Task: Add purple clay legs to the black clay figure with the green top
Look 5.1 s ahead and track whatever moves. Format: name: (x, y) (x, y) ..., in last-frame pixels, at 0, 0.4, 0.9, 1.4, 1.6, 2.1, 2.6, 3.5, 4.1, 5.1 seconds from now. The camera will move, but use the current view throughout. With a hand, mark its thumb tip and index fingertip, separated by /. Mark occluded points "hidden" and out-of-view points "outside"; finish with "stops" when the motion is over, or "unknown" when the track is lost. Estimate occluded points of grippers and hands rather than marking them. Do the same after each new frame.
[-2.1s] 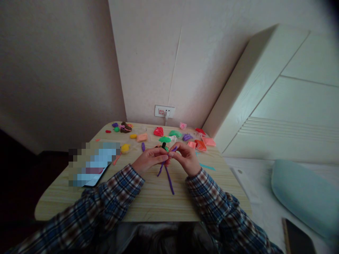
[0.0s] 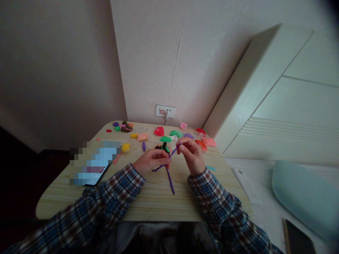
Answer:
purple clay strip: (168, 157) (170, 153) (169, 153) (166, 151) (166, 150) (166, 151) (167, 152) (167, 153) (167, 152) (166, 157)
left hand: (173, 161)/(168, 163) (172, 159)/(170, 158) (169, 155)/(169, 156) (166, 152)/(167, 149) (166, 152)/(165, 149) (165, 151)/(165, 152) (166, 152)/(166, 152) (166, 153)/(166, 152) (166, 152)/(165, 152) (166, 150)/(166, 148)
right hand: (179, 147)/(178, 146) (178, 146)/(177, 147) (173, 149)/(173, 145) (166, 153)/(166, 148) (168, 151)/(168, 149) (166, 152)/(167, 153) (167, 152)/(168, 154) (167, 152)/(168, 151) (168, 151)/(168, 152) (164, 155)/(165, 157)

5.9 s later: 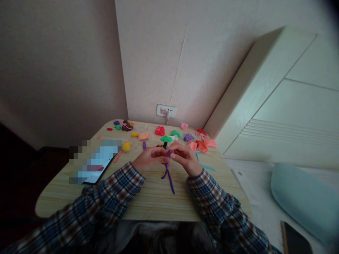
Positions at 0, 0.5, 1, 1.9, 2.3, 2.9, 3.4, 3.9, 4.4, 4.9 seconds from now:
purple clay strip: (168, 161) (169, 170) (169, 167) (169, 165) (169, 163) (170, 157) (171, 157) (169, 151) (170, 151) (169, 160)
left hand: (172, 161)/(169, 159) (172, 164)/(171, 160) (172, 162)/(171, 160) (172, 164)/(170, 162) (172, 164)/(171, 160) (171, 157)/(175, 161) (172, 159)/(173, 161) (169, 153)/(168, 154) (170, 154)/(170, 155) (173, 162)/(171, 160)
right hand: (171, 155)/(167, 153) (173, 155)/(170, 154) (172, 155)/(171, 156) (173, 154)/(172, 155) (174, 155)/(173, 154) (178, 149)/(176, 149) (181, 145)/(178, 146) (178, 145)/(176, 143) (176, 147)/(176, 144) (173, 153)/(173, 149)

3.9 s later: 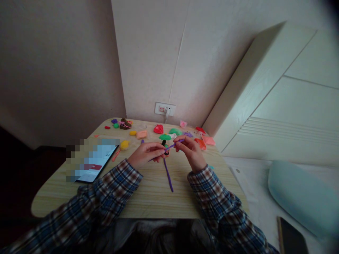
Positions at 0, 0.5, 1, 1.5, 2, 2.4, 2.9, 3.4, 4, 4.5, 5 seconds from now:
purple clay strip: (167, 149) (169, 150) (167, 158) (170, 163) (167, 162) (167, 162) (167, 162) (167, 170) (168, 166) (163, 166) (158, 175)
left hand: (167, 152)/(167, 152) (168, 152)/(168, 153) (171, 160)/(170, 159) (171, 160)/(171, 160) (170, 156)/(171, 157) (170, 155)/(171, 156) (171, 156)/(172, 157) (174, 163)/(172, 163) (173, 160)/(171, 161) (170, 160)/(167, 155) (164, 167)/(157, 163)
right hand: (176, 143)/(175, 141) (174, 145)/(174, 143) (171, 151)/(172, 147) (171, 153)/(171, 152) (172, 153)/(170, 154) (174, 151)/(171, 152) (175, 149)/(172, 150) (175, 146)/(172, 148) (175, 146)/(170, 149) (174, 144)/(171, 143) (175, 143)/(173, 144)

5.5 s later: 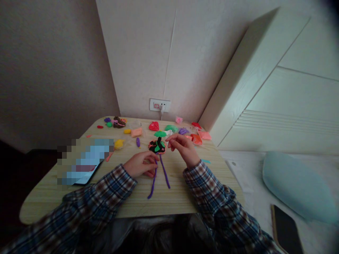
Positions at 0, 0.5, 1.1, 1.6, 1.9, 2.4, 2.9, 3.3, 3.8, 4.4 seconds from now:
purple clay strip: (155, 175) (158, 169) (159, 159) (162, 161) (163, 161) (162, 161) (162, 164) (161, 164) (164, 160) (163, 160)
left hand: (160, 167)/(158, 162) (163, 162)/(161, 157) (161, 152)/(159, 144) (164, 153)/(162, 153) (164, 154)/(161, 155) (161, 153)/(161, 157) (163, 155)/(161, 159) (164, 157)/(162, 158) (164, 159)/(164, 157) (165, 164)/(164, 161)
right hand: (169, 140)/(167, 141) (164, 145)/(161, 146) (164, 147)/(163, 145) (162, 149)/(162, 148) (161, 150)/(162, 149) (162, 152)/(160, 148) (164, 155)/(161, 151) (163, 156)/(160, 151) (164, 155)/(161, 153) (166, 148)/(166, 146)

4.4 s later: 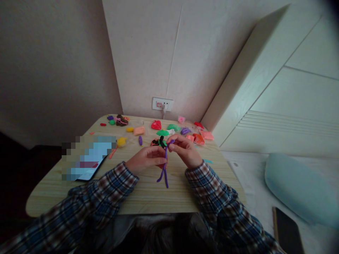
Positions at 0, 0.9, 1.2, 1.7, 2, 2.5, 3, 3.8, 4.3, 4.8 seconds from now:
purple clay strip: (166, 159) (161, 146) (160, 146) (160, 144) (162, 144) (161, 158) (160, 160) (157, 154) (164, 151) hidden
left hand: (168, 162)/(166, 160) (157, 142)/(155, 141) (157, 142)/(154, 141) (157, 142)/(152, 139) (161, 147)/(160, 142) (163, 152)/(163, 151) (165, 154)/(163, 152) (164, 150)/(160, 145) (165, 151)/(170, 151) (157, 141)/(160, 145)
right hand: (169, 147)/(169, 144) (164, 149)/(165, 145) (161, 151)/(163, 148) (163, 149)/(164, 146) (169, 140)/(168, 141) (164, 151)/(164, 143) (167, 148)/(166, 147) (162, 156)/(159, 149) (160, 152)/(166, 151) (161, 152)/(161, 140)

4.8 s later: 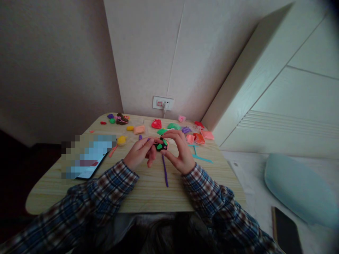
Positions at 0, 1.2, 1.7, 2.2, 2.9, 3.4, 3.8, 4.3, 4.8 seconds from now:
left hand: (158, 140)/(160, 144) (164, 152)/(167, 139) (162, 151)/(164, 145) (161, 149)/(162, 134) (160, 146)/(159, 147) (163, 151)/(164, 147) (162, 148)/(164, 149) (163, 152)/(161, 147) (163, 148)/(163, 149)
right hand: (161, 151)/(162, 139) (158, 155)/(154, 151) (159, 154)/(159, 150) (162, 150)/(161, 149) (159, 153)/(161, 151) (162, 150)/(164, 148) (160, 151)/(164, 147) (158, 153)/(162, 156) (160, 153)/(162, 159)

